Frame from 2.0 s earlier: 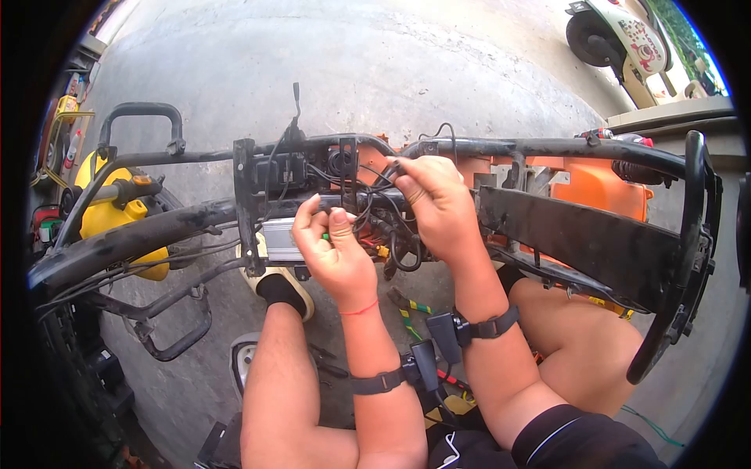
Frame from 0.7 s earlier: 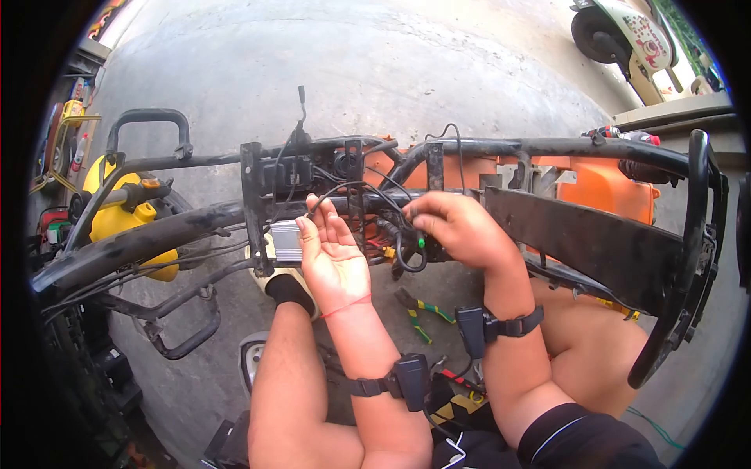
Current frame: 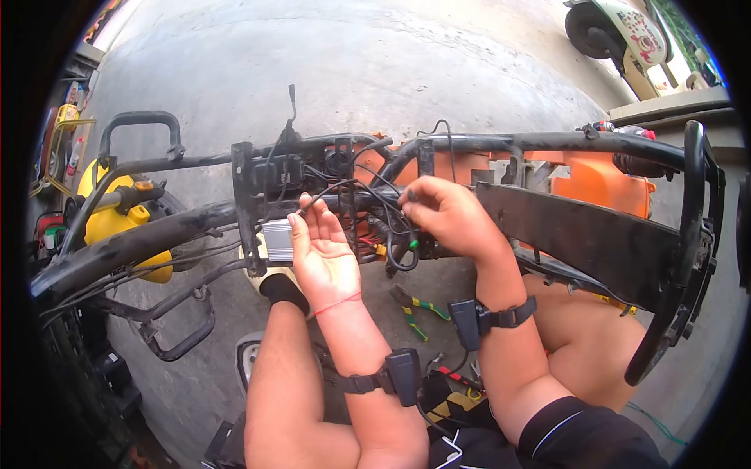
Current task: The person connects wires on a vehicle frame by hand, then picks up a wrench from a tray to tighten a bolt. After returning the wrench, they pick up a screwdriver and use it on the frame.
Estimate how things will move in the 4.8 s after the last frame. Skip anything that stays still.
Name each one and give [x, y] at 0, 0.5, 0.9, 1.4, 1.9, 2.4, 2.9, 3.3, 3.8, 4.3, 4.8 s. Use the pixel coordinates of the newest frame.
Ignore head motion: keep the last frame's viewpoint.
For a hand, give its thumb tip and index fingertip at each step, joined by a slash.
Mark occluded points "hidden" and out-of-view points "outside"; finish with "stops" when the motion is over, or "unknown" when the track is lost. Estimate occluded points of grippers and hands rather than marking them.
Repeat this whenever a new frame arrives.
black cable with green connector: [413, 243] [418, 183] [422, 129] [413, 115] stops
black cable with red socket connector: [323, 193] [327, 193] [327, 192] [330, 195] [342, 200] [347, 197] [344, 199] [348, 198] [350, 203] [356, 207] [383, 197]
black cable with red plug connector: [423, 212] [423, 212] [423, 212] [423, 212] [423, 212] [423, 212] [420, 215] [395, 223] [372, 243] [360, 239] [344, 201]
left hand: [288, 219]/[299, 201] [290, 218]/[301, 201] [290, 213]/[302, 198] [295, 209]/[304, 201] [308, 217]/[316, 206] [311, 213]/[311, 206] [307, 216]/[307, 206] [306, 216]/[308, 207] [314, 214]/[314, 205] [329, 211]/[332, 199] [343, 210]/[334, 189]
right hand: [410, 214]/[407, 203] [394, 199]/[407, 194] [411, 177]/[403, 175] [453, 197]/[450, 194] [440, 226]/[442, 226] [396, 254]/[410, 246] [417, 228]/[421, 235] [403, 227]/[398, 214] [378, 245]/[371, 234] [367, 249]/[367, 235] [400, 208]/[396, 196]

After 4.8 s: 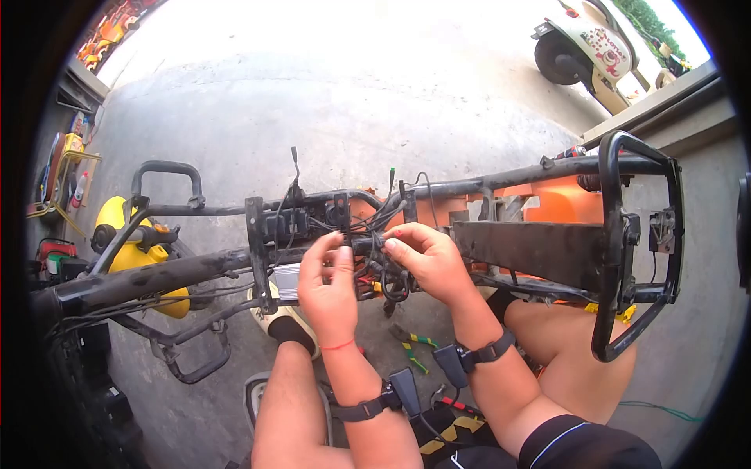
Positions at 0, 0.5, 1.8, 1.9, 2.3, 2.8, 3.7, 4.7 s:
black cable with red socket connector: [375, 239] [386, 279] [403, 225] [401, 229] [393, 234] [382, 241] [394, 236] [399, 234]
black cable with red plug connector: [345, 243] [337, 244] [383, 247] [378, 247] [376, 242] [372, 238] [380, 236] [386, 234]
left hand: [345, 250]/[337, 234] [336, 250]/[327, 239] [382, 248]/[376, 242] [380, 247]/[372, 241] [379, 248]/[371, 240] [375, 246]/[367, 238] [376, 244]/[371, 236] [375, 249]/[375, 236]
right hand: [389, 246]/[386, 238] [402, 296]/[403, 279] [406, 225]/[396, 217] [403, 228]/[394, 222] [396, 236]/[386, 229] [390, 240]/[385, 230] [404, 235]/[398, 231] [410, 233]/[403, 228]

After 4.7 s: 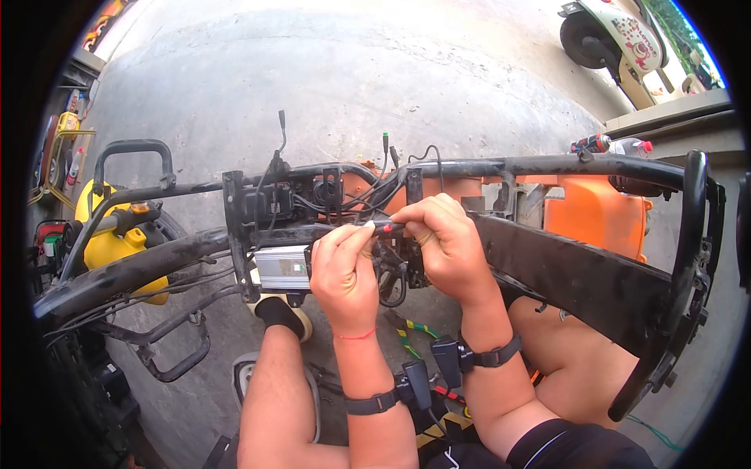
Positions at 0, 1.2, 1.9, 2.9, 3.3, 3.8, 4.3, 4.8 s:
black cable with red socket connector: [398, 227] [394, 232] [383, 235] [378, 244] [376, 244] [380, 245] hidden hidden
black cable with red plug connector: [381, 229] [380, 234] [371, 240] [366, 246] [365, 247] [359, 248] hidden hidden
black cable with round black socket: hidden hidden hidden hidden hidden hidden [401, 178] [390, 203]
left hand: [368, 242]/[368, 228] [364, 250]/[369, 232] [358, 253]/[362, 241] [353, 257]/[359, 245] [356, 256]/[359, 245] [334, 238]/[314, 217] [365, 254]/[357, 253] [367, 259]/[361, 246]
right hand: [412, 227]/[403, 221] [414, 232]/[401, 225] [401, 234]/[388, 226] [390, 247]/[381, 238] [393, 239]/[379, 234] [395, 236]/[395, 232] [391, 204]/[413, 179] [378, 230]/[391, 190]

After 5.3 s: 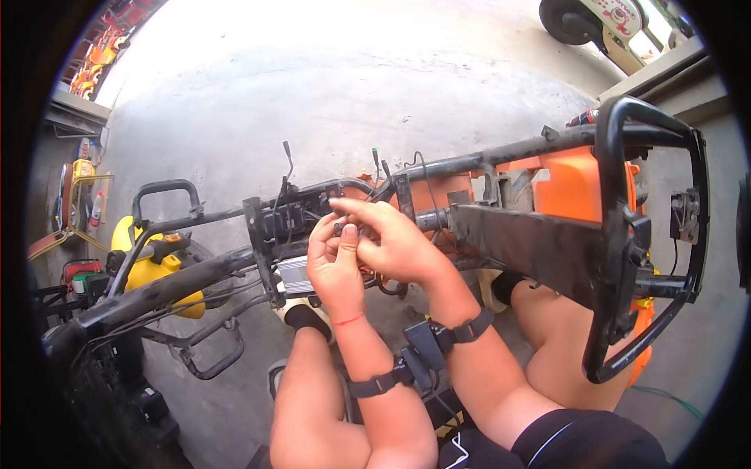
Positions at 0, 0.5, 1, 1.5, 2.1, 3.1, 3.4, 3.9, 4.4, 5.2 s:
black cable with blue connector: [339, 227] [321, 230] [333, 234] [330, 236] [327, 235] [323, 257] [325, 258] stops
black cable with black connector: [385, 168] [385, 168] [385, 168] [385, 168] [385, 168] [385, 168] [385, 168] [371, 167] [363, 173] [378, 215]
black cable with round black socket: [354, 218] [343, 217] [355, 226] [339, 226] [344, 229] [387, 199] [372, 206] [362, 204] [348, 218] [397, 211]
left hand: [349, 227]/[339, 215] [326, 237]/[315, 229] [339, 239]/[327, 224] [333, 239]/[325, 224] [329, 241]/[321, 230] [293, 248]/[296, 239] [295, 248]/[298, 239] stops
right hand: [349, 230]/[330, 195] [350, 233]/[344, 216] [357, 228]/[346, 218] [346, 235]/[339, 221] [352, 231]/[346, 219] [379, 205]/[379, 202] [365, 213]/[369, 212] [355, 207]/[353, 204] [351, 218]/[349, 208] [397, 222]/[388, 220]

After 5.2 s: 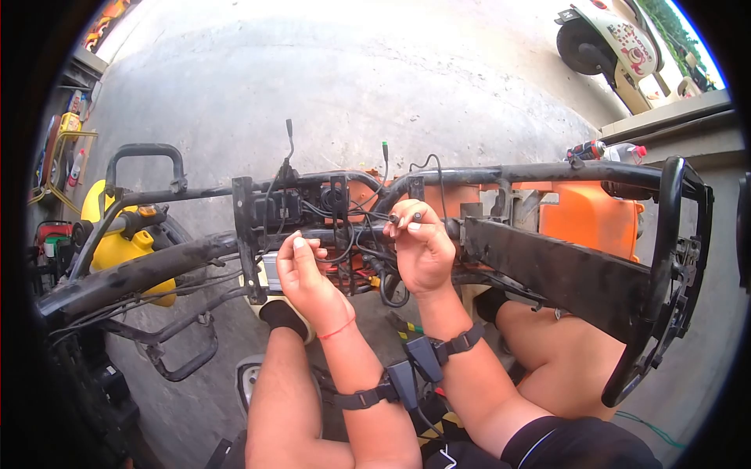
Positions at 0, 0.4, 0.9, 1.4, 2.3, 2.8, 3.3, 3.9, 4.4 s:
black cable with blue connector: [331, 259] [367, 257] [364, 251] [361, 245] [362, 249] [373, 248] [384, 247] [399, 252] [391, 254]
black cable with black connector: [392, 218] [392, 224] [360, 231] [327, 238] [302, 238] [353, 224] [356, 235] [359, 237] [366, 233]
black cable with round black socket: [417, 217] [416, 220] [398, 204] [391, 195] hidden hidden [390, 209] [393, 219] [390, 219]
left hand: [298, 241]/[297, 231] [391, 235]/[387, 216] [389, 232]/[378, 226] [342, 227]/[346, 217] [308, 236]/[312, 222] [366, 227]/[363, 215] [367, 243]/[359, 219] [364, 238]/[355, 216] [363, 238]/[363, 227]
right hand: [416, 229]/[406, 226] [416, 232]/[408, 229] [406, 211]/[389, 213] [397, 200]/[393, 189] [381, 250]/[375, 229] [371, 239]/[364, 212] [398, 205]/[384, 207] [408, 206]/[393, 205] [404, 208]/[390, 203]

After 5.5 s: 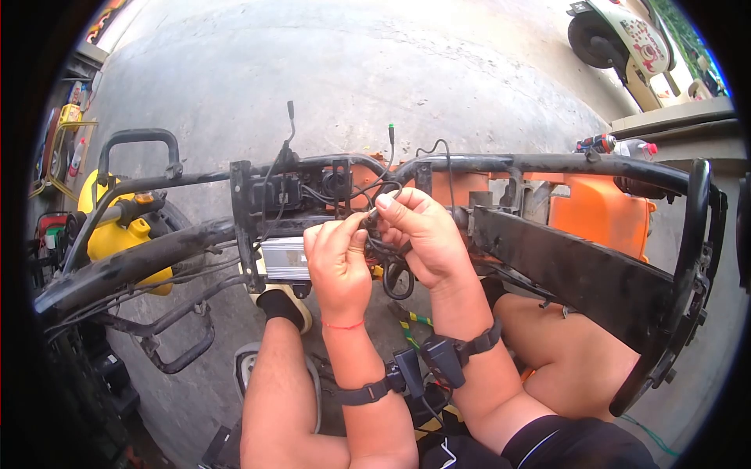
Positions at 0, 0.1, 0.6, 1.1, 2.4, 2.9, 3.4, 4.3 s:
black cable with black connector: [365, 223] [365, 222] [368, 224] [365, 229] [359, 233] [362, 235] [359, 235] [392, 224]
black cable with round black socket: [373, 215] [373, 215] [374, 218] [369, 223] [362, 225] [366, 228] [363, 228] [400, 201]
left hand: [363, 229]/[363, 216] [364, 229]/[362, 217] [365, 236]/[365, 220] [361, 241]/[358, 227] [356, 240]/[355, 230] [356, 245]/[357, 237] [354, 245]/[355, 233] [393, 240]/[381, 221]
right hand: [383, 196]/[384, 202] [382, 197]/[384, 201] [373, 201]/[383, 203] [364, 209]/[377, 209] [361, 215]/[374, 216] [363, 218]/[375, 218] [360, 218]/[368, 219] [417, 169]/[411, 172]

